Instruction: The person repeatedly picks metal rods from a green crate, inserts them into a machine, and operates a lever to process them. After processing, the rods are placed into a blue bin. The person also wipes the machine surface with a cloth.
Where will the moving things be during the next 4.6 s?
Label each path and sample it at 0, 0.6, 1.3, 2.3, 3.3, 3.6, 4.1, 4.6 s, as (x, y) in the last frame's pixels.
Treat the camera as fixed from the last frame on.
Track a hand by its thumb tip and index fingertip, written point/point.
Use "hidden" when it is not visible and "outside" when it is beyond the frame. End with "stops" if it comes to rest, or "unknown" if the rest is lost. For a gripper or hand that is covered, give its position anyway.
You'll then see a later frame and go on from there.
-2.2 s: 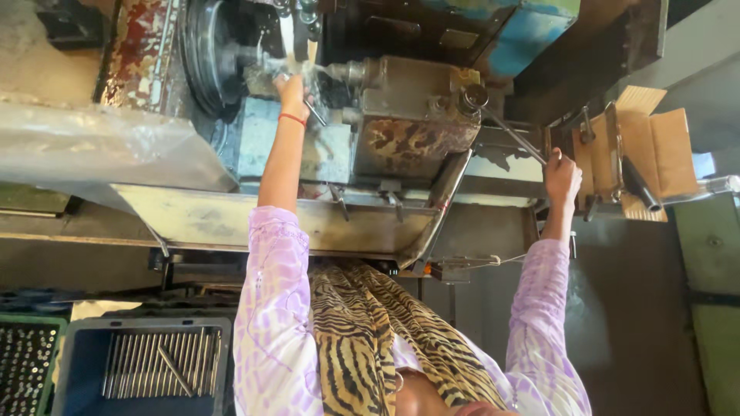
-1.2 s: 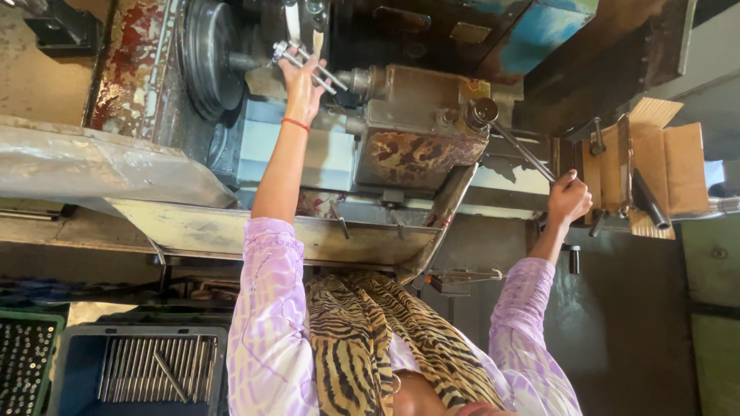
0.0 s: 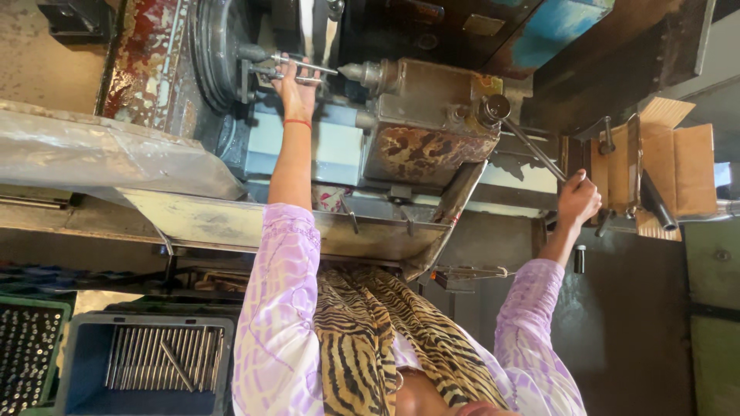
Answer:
steel rod: (291, 77) (298, 73) (253, 200) (192, 290) (205, 303) stops
steel rod: hidden hidden hidden hidden (199, 332) (179, 341) (188, 326) (271, 286)
steel ring clamp with stem: (259, 73) (263, 64) (256, 190) (198, 278) (318, 227) (315, 232) (300, 248) (262, 258)
left hand: (290, 48)/(270, 45) (280, 29)/(270, 39) (272, 186)/(254, 191) (204, 252)/(211, 273) (217, 325)/(206, 332) (202, 328)/(175, 339) (198, 311)/(200, 309) (268, 265)/(263, 246)
right hand: (583, 161)/(573, 181) (563, 227)/(551, 233) (445, 234)/(435, 232) (222, 249)/(215, 253) (345, 228)/(342, 222) (342, 235)/(339, 229) (323, 249)/(322, 240) (296, 254)/(291, 245)

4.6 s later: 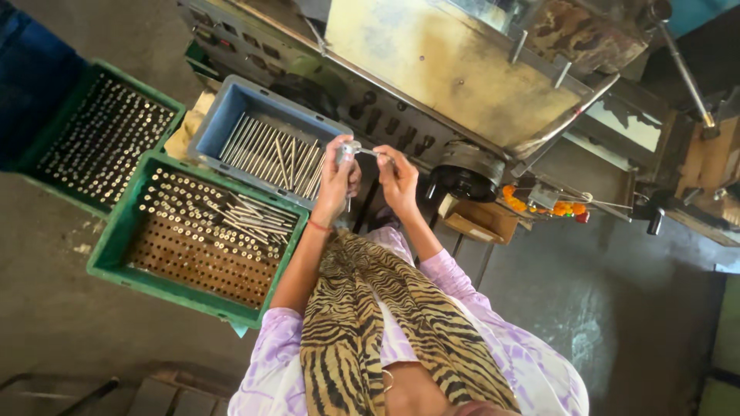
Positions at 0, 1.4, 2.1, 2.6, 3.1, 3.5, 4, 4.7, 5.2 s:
steel rod: (347, 179) (381, 192) (389, 194) (361, 214) (278, 210) (313, 197) (330, 182) (339, 166) (423, 58)
steel ring clamp with stem: (349, 150) (392, 169) (402, 169) (381, 179) (264, 185) (308, 162) (325, 147) (349, 130) (438, 14)
left hand: (353, 157)/(353, 141) (410, 177)/(404, 171) (421, 173)/(411, 172) (375, 171)/(373, 178) (259, 180)/(267, 188) (300, 160)/(307, 168) (322, 139)/(324, 149) (349, 120)/(340, 134) (453, 12)/(448, 10)
right hand: (381, 156)/(378, 149) (415, 196)/(414, 196) (430, 197)/(444, 210) (403, 199)/(413, 210) (421, 220)/(426, 228) (425, 189)/(429, 198) (449, 178)/(448, 195) (524, 153)/(514, 170) (681, 117)/(681, 132)

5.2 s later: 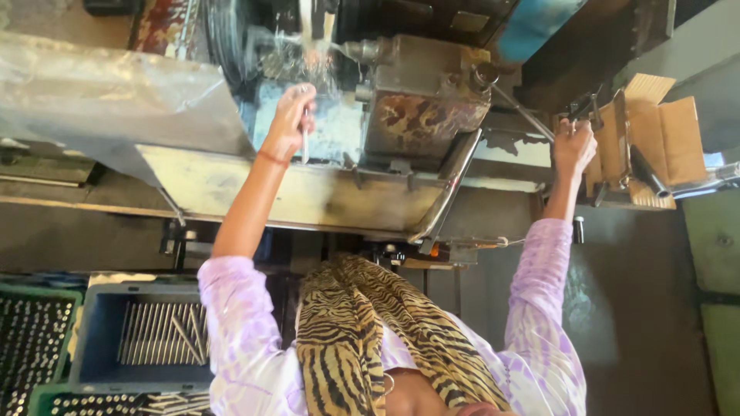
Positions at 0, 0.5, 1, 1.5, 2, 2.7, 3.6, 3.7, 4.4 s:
long steel lever: (525, 113) (523, 130) stops
steel rod: (318, 44) (318, 44) (312, 56) (306, 67) (323, 62) (314, 75) (302, 75) stops
steel rod: (305, 135) (320, 97) (320, 105) (320, 91) (330, 66) (321, 76) (309, 68) stops
steel ring clamp with stem: (302, 92) (299, 83) (297, 75) (295, 67) (304, 43) (295, 65) (282, 60) stops
steel ring clamp with stem: hidden hidden hidden (276, 66) (290, 49) (281, 71) (269, 79) stops
left hand: (314, 87)/(311, 85) (311, 49)/(306, 50) (308, 59)/(303, 60) (309, 59)/(292, 51) (326, 54)/(301, 39) (314, 61)/(292, 56) (294, 54)/(272, 55) (296, 54)/(273, 55) (292, 50)/(270, 48)
right hand: (559, 107)/(566, 119) (562, 132)/(557, 154) (568, 141)/(562, 160) (566, 149)/(560, 167) (572, 145)/(565, 160) (574, 145)/(568, 163) (575, 145)/(568, 163) (575, 145)/(568, 162) (565, 159)/(561, 172)

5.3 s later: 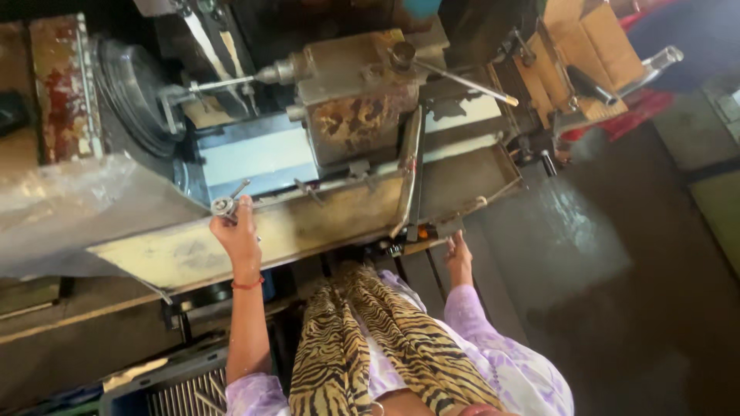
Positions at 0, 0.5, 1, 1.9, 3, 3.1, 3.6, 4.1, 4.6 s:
steel rod: (237, 220) (227, 291) (211, 330) (213, 309) (264, 309) (269, 312) hidden hidden hidden
steel ring clamp with stem: (224, 206) (226, 286) (209, 328) (202, 297) (341, 254) (340, 256) stops
left hand: (244, 197)/(244, 212) (240, 277)/(229, 282) (212, 303)/(222, 319) (221, 302)/(227, 300) (258, 291)/(261, 289) (262, 290)/(265, 286) (269, 305)/(260, 284) (231, 321)/(231, 317) (227, 325)/(226, 318)
right hand: (459, 220)/(454, 227) (339, 239)/(332, 238) (228, 290)/(237, 300) (217, 283)/(218, 280) (361, 249)/(360, 244) (360, 251)/(359, 246) (359, 256)/(358, 249) stops

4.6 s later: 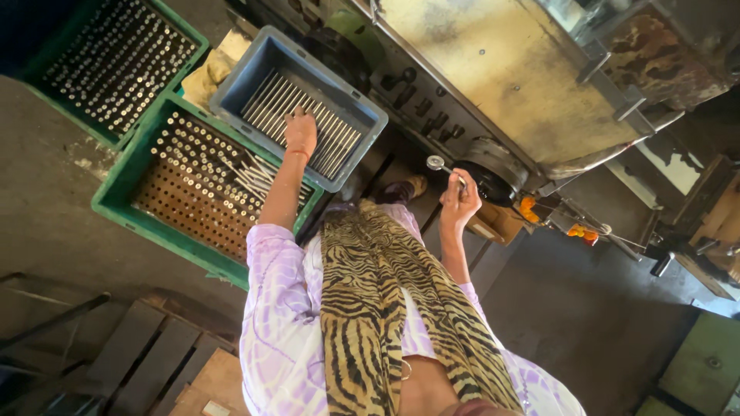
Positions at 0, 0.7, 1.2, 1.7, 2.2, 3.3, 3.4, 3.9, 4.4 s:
steel rod: hidden (265, 165) (251, 153) (328, 124) (342, 124) (356, 162) (359, 162) (380, 168) (416, 202)
steel ring clamp with stem: (436, 163) (393, 150) (369, 138) (335, 110) (348, 114) (363, 137) (368, 133) (404, 137) (441, 178)
left hand: (309, 114)/(312, 110) (280, 163)/(273, 164) (261, 169)/(267, 165) (332, 123)/(328, 102) (356, 122)/(352, 108) (386, 137)/(377, 133) (390, 137)/(381, 133) (417, 139)/(413, 139) (447, 185)/(444, 179)
right hand: (453, 175)/(454, 171) (412, 158)/(413, 152) (387, 144)/(387, 137) (366, 112)/(360, 106) (381, 120)/(374, 116) (392, 148)/(393, 141) (397, 147)/(397, 139) (416, 164)/(417, 164) (448, 224)/(447, 220)

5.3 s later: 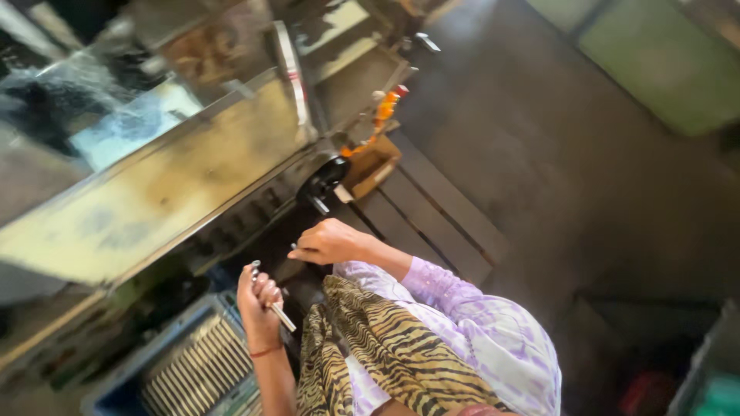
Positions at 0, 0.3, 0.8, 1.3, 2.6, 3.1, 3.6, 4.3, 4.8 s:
long steel lever: outside outside outside (283, 2) outside (271, 1) (271, 1) hidden hidden
steel rod: hidden hidden (44, 83) (44, 83) (52, 105) (30, 137) (163, 374) outside outside
steel rod: (276, 307) (226, 369) (153, 222) (120, 134) (92, 111) (44, 94) (44, 94) hidden hidden
steel ring clamp with stem: hidden hidden (13, 99) (13, 99) (23, 124) outside (154, 344) outside outside
steel ring clamp with stem: (254, 272) (192, 355) (150, 198) (91, 133) (74, 137) (44, 121) hidden hidden hidden
left hand: (246, 270)/(252, 279) (197, 339)/(196, 344) (169, 189)/(166, 191) (88, 106)/(74, 112) (77, 114)/(58, 131) (90, 138)/(109, 148) (195, 302)/(193, 319) (184, 379)/(211, 378) (164, 378)/(197, 380)
right hand: (297, 259)/(313, 252) (308, 217)/(313, 215) (328, 11)/(336, 13) (350, 4)/(368, 22) (363, 14)/(377, 23) (395, 162)/(392, 172) (349, 171)/(348, 175) (189, 350)/(202, 354) (173, 355)/(176, 363)

